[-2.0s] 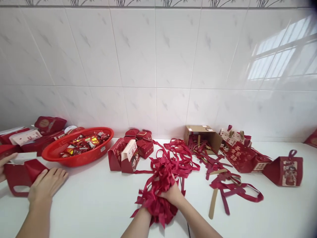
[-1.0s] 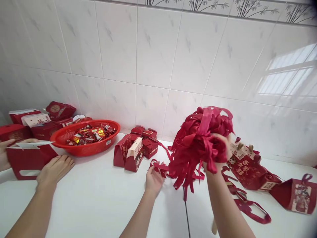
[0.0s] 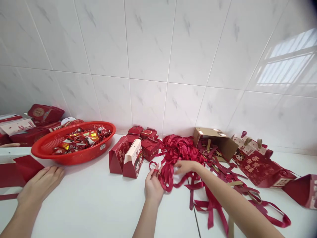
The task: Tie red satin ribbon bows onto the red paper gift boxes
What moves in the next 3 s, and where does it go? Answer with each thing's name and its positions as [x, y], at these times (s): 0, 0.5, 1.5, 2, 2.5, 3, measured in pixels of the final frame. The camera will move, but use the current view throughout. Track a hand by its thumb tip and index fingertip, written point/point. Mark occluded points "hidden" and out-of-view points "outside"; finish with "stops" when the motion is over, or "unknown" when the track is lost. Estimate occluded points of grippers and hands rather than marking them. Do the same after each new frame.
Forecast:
bunch of red satin ribbons: [179, 155] [176, 146] [179, 146] stops
left hand: [155, 169]/[158, 164] [154, 169]/[159, 164] [157, 166]/[167, 163] [157, 167]/[163, 164] stops
right hand: [174, 171]/[173, 168] [176, 139]/[177, 138] unknown

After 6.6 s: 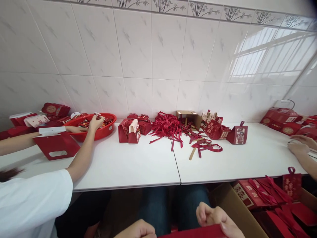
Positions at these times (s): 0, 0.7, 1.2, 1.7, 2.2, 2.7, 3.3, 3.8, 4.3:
square red gift box with cord handles: [145, 128] [145, 128] [145, 128] [146, 127] [156, 142] [171, 163] stops
single red satin ribbon: [191, 232] [219, 212] [209, 187] [204, 172] [200, 162] [186, 160] [183, 153] [182, 154] [179, 153]
left hand: [104, 113]/[111, 111] [119, 115]/[125, 123] [148, 137]/[148, 136] [147, 126]/[145, 124] [151, 145]/[154, 149] [158, 181]/[161, 172] [167, 159]/[166, 149] [172, 162]/[172, 153] [171, 153]/[174, 155]
right hand: [224, 227]/[223, 237] [263, 194]/[265, 203] unknown

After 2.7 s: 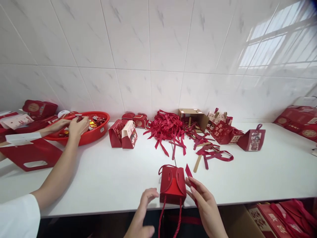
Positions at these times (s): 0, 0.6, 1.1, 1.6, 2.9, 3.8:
single red satin ribbon: [191, 182] [188, 171] [187, 176] [182, 172] [207, 167] [168, 179]
left hand: [153, 221]/[158, 200] [167, 177]/[165, 162] [173, 183]/[174, 170] [172, 171]/[175, 172] [163, 181]/[159, 175] [155, 169]/[157, 174]
right hand: [193, 186]/[189, 178] [183, 177]/[183, 167] [189, 166]/[190, 180] [182, 162]/[185, 176] [241, 146]/[233, 148] [161, 169]/[161, 175]

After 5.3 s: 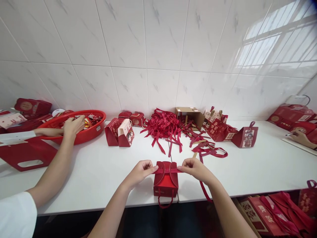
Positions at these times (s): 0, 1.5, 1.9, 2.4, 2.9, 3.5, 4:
left hand: [159, 166]/[150, 172] [154, 166]/[152, 177] [151, 164]/[141, 177] [153, 166]/[149, 179] [149, 165]/[143, 179] [153, 165]/[149, 179] [153, 166]/[152, 176]
right hand: [178, 167]/[185, 172] [174, 165]/[178, 175] [173, 162]/[182, 173] [173, 162]/[177, 175] [176, 161]/[182, 175] [173, 162]/[178, 175] [172, 162]/[174, 173]

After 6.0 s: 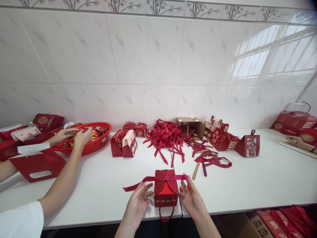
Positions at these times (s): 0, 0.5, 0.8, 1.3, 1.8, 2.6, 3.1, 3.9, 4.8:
single red satin ribbon: [165, 178] [166, 177] [166, 179] [167, 174] [166, 174] [167, 156] [166, 158] [167, 180] [168, 181]
right hand: [187, 176]/[183, 177] [193, 177]/[192, 176] [196, 179]/[196, 179] [208, 154]/[205, 153] [181, 139]/[180, 144] [172, 154]/[168, 157] [176, 161]/[171, 160] [187, 175]/[183, 171] [184, 183]/[185, 190]

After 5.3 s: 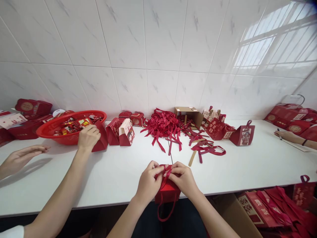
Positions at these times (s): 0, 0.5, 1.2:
left hand: [162, 170]/[168, 170] [163, 174]/[171, 177] [159, 173]/[159, 177]
right hand: [168, 172]/[167, 176] [170, 179]/[169, 180] [177, 171]/[177, 172]

